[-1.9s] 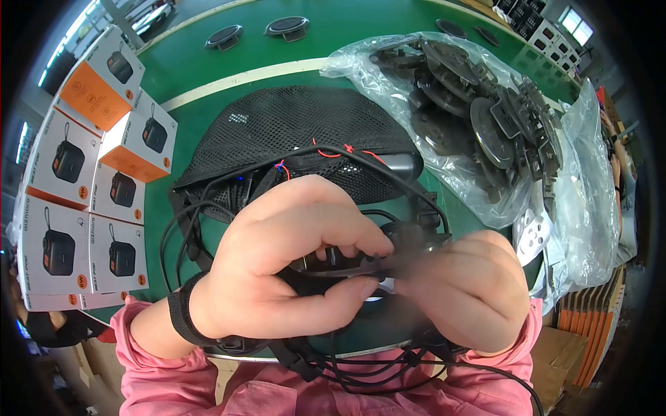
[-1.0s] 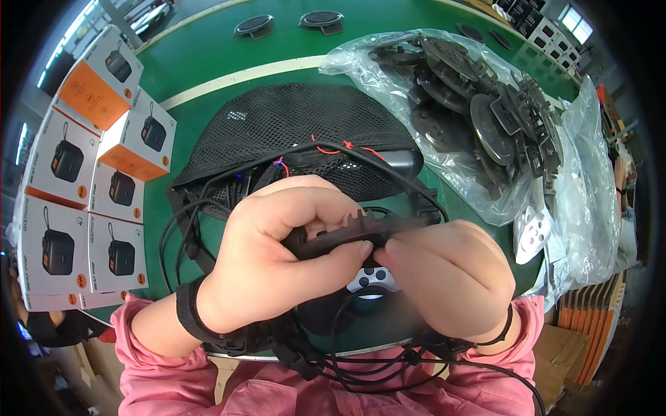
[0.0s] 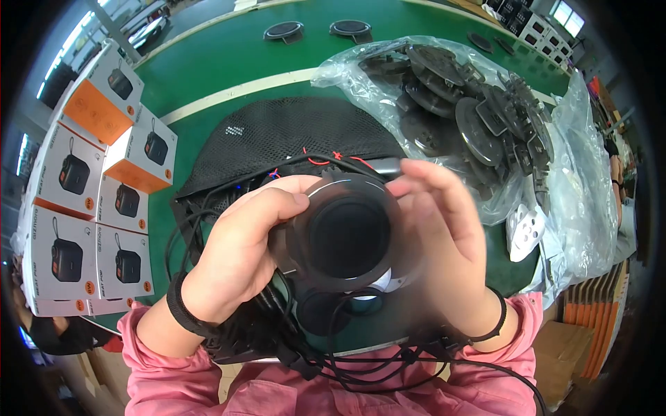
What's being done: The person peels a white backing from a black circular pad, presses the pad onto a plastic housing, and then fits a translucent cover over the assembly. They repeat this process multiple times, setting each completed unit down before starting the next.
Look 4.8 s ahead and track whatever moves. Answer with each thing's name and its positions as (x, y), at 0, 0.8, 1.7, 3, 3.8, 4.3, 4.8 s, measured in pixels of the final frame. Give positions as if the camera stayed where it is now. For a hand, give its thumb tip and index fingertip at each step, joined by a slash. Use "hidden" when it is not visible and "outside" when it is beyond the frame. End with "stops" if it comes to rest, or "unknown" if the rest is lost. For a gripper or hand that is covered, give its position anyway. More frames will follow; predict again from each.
translucent dark plastic housing: (347, 233) (251, 63) (469, 34) stops
black circular pad: (349, 235) (251, 58) (470, 32) stops
black circular pad: hidden (346, 246) hidden (380, 193) (380, 198) (385, 206) (394, 219)
white backing paper with holes: hidden hidden hidden (378, 184) (378, 195) (384, 197) (527, 230)
left hand: (300, 197)/(340, 186) (233, 60)/(230, 65) (361, 255)/(362, 240) (358, 228)/(366, 217) (359, 232)/(370, 219) (364, 240)/(366, 223) (347, 219)/(356, 218)
right hand: (407, 212)/(411, 173) (424, 189)/(402, 168) (423, 186)/(408, 167) (388, 229)/(386, 214) (384, 233)/(391, 222) (385, 235)/(399, 228) (574, 235)/(552, 215)

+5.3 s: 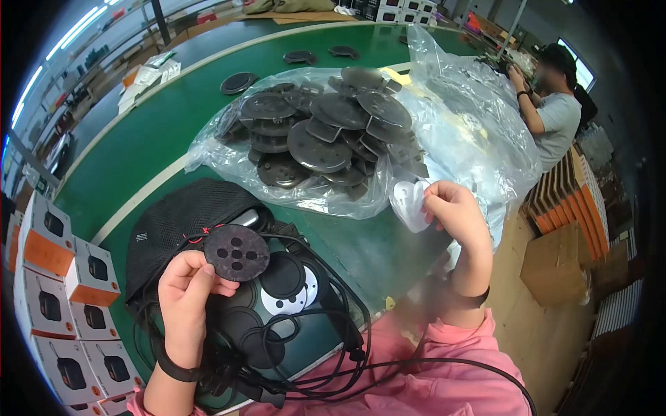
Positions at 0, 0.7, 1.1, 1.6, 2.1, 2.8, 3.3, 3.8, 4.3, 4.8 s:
black circular pad: (236, 253) (237, 248) (307, 295) hidden hidden (200, 281) (216, 287) (220, 299) (225, 311) (229, 312)
translucent dark plastic housing: hidden hidden hidden hidden (250, 202) (184, 268) (187, 253) (175, 285) (198, 301) (210, 302)
left hand: (207, 265)/(215, 264) (197, 260)/(208, 265) (261, 287)/(277, 298) (300, 163)/(310, 146) (224, 175)/(223, 156) (138, 245)/(165, 221) (173, 273)/(167, 254) (178, 325)/(165, 280) (200, 340)/(176, 296) (204, 334)/(184, 304)
right hand: (428, 198)/(426, 204) (416, 199)/(402, 193) (378, 257)/(374, 217) (434, 276)/(435, 262) (434, 269)/(418, 260) (210, 269)/(200, 275) (243, 271)/(219, 260) (255, 303)/(244, 300) (258, 305)/(243, 303) (257, 305)/(238, 301)

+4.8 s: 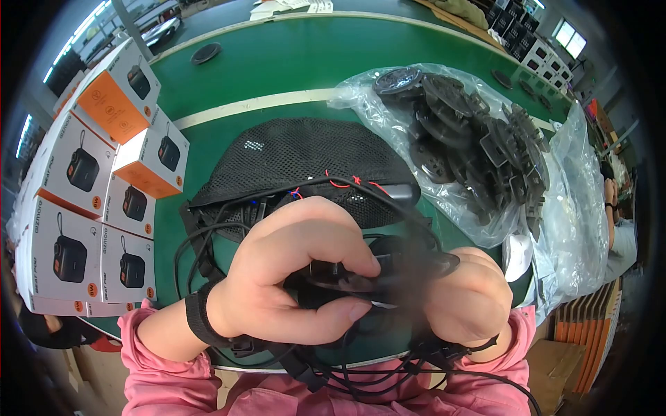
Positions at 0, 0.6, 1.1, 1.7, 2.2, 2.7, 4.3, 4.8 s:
black circular pad: (385, 293) (386, 292) (382, 276) (355, 243) (353, 244) (352, 244) (272, 45) (272, 45)
translucent dark plastic housing: (380, 276) (382, 276) (374, 267) (355, 236) (353, 239) (350, 240) (273, 47) (273, 47)
left hand: (351, 312)/(359, 270) (354, 307)/(360, 277) (351, 291)/(357, 264) (324, 212)/(352, 215) (328, 217)/(353, 212) (326, 210)/(351, 207) (252, 99)/(256, 78) (348, 181)/(359, 166)
right hand: (415, 296)/(424, 289) (415, 294)/(423, 285) (405, 283)/(421, 267) (394, 253)/(404, 234) (391, 252)/(400, 235) (399, 248)/(405, 232) (408, 245)/(385, 228) (510, 285)/(525, 259)

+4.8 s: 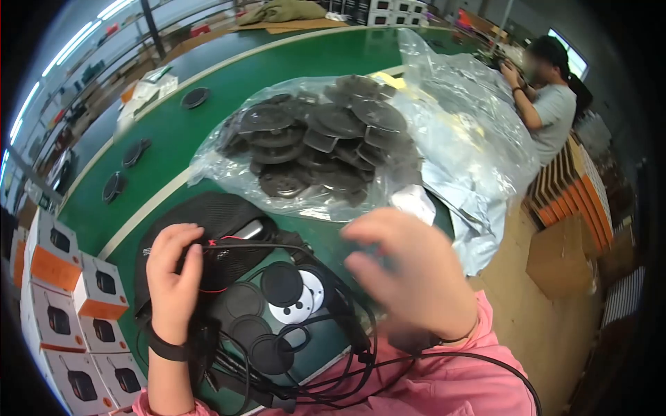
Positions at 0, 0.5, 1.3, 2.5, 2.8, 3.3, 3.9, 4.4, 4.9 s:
black circular pad: (282, 284) (282, 284) (282, 284) (282, 284) (282, 284) (282, 284) (282, 284) (275, 283) (254, 268)
left hand: (195, 250)/(197, 236) (194, 248)/(198, 243) (187, 244)/(193, 238) (193, 250)/(196, 244) (191, 249)/(194, 242) (229, 296)/(237, 258) (468, 382)/(501, 371) (288, 371)/(292, 360) (211, 296)/(221, 283)
right hand: (358, 260)/(359, 228) (413, 222)/(419, 209) (433, 280)/(436, 277) (367, 129)/(379, 111) (372, 130)/(380, 120) (257, 142)/(257, 120) (175, 173)/(182, 164) (295, 298)/(276, 282) (253, 269)/(245, 259)

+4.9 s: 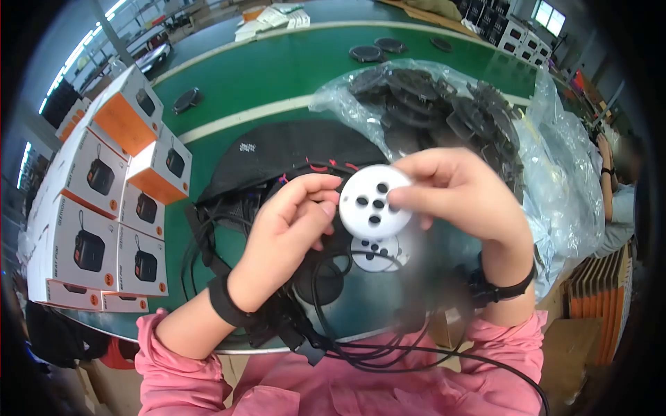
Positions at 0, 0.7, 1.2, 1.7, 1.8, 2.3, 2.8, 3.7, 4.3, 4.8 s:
black circular pad: (376, 203) (339, 183) (334, 185) (332, 193) (332, 194) (345, 197) (343, 210) (467, 262) (543, 228) (465, 167)
white backing paper with holes: (376, 203) (339, 181) (334, 182) (333, 189) (333, 191) (348, 194) (515, 190) (482, 224) stops
translucent dark plastic housing: hidden hidden hidden hidden hidden hidden hidden hidden (539, 202) (386, 157)
left hand: (324, 209)/(339, 202) (326, 211)/(331, 200) (330, 216)/(334, 207) (327, 218)/(330, 208) (329, 220)/(332, 209) (338, 222)/(344, 208) (319, 212)/(333, 213) (484, 243)/(478, 258) (429, 269)/(436, 268) (365, 264)/(379, 230)
right hand: (396, 198)/(383, 188) (355, 201)/(358, 197) (350, 213)/(358, 211) (352, 212)/(355, 210) (352, 215)/(354, 214) (354, 222)/(361, 218) (524, 204)/(525, 202) (469, 281)/(486, 236) (540, 232)/(538, 213) (498, 161)/(455, 121)

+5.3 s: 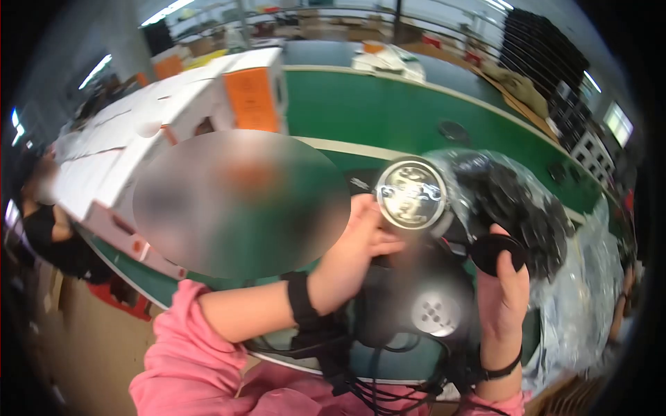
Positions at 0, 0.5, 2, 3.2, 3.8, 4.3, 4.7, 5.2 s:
black circular pad: (497, 255) (438, 290) (441, 281) (434, 310) (436, 308) (423, 295) (419, 285) (420, 285)
translucent dark plastic housing: (412, 196) (418, 263) (427, 264) (434, 296) (435, 298) (426, 287) (418, 281) (418, 281)
left hand: (376, 206)/(387, 205) (402, 221)/(419, 227) (406, 257)/(423, 240) (416, 314)/(429, 287) (417, 313)/(428, 289) (415, 297)/(420, 280) (408, 257)/(424, 259) (406, 257)/(423, 259)
right hand: (508, 256)/(494, 226) (460, 281)/(454, 263) (465, 279)/(470, 259) (450, 325)/(459, 309) (449, 324)/(459, 309) (446, 307)/(455, 294) (443, 285)/(450, 274) (441, 284)/(453, 263)

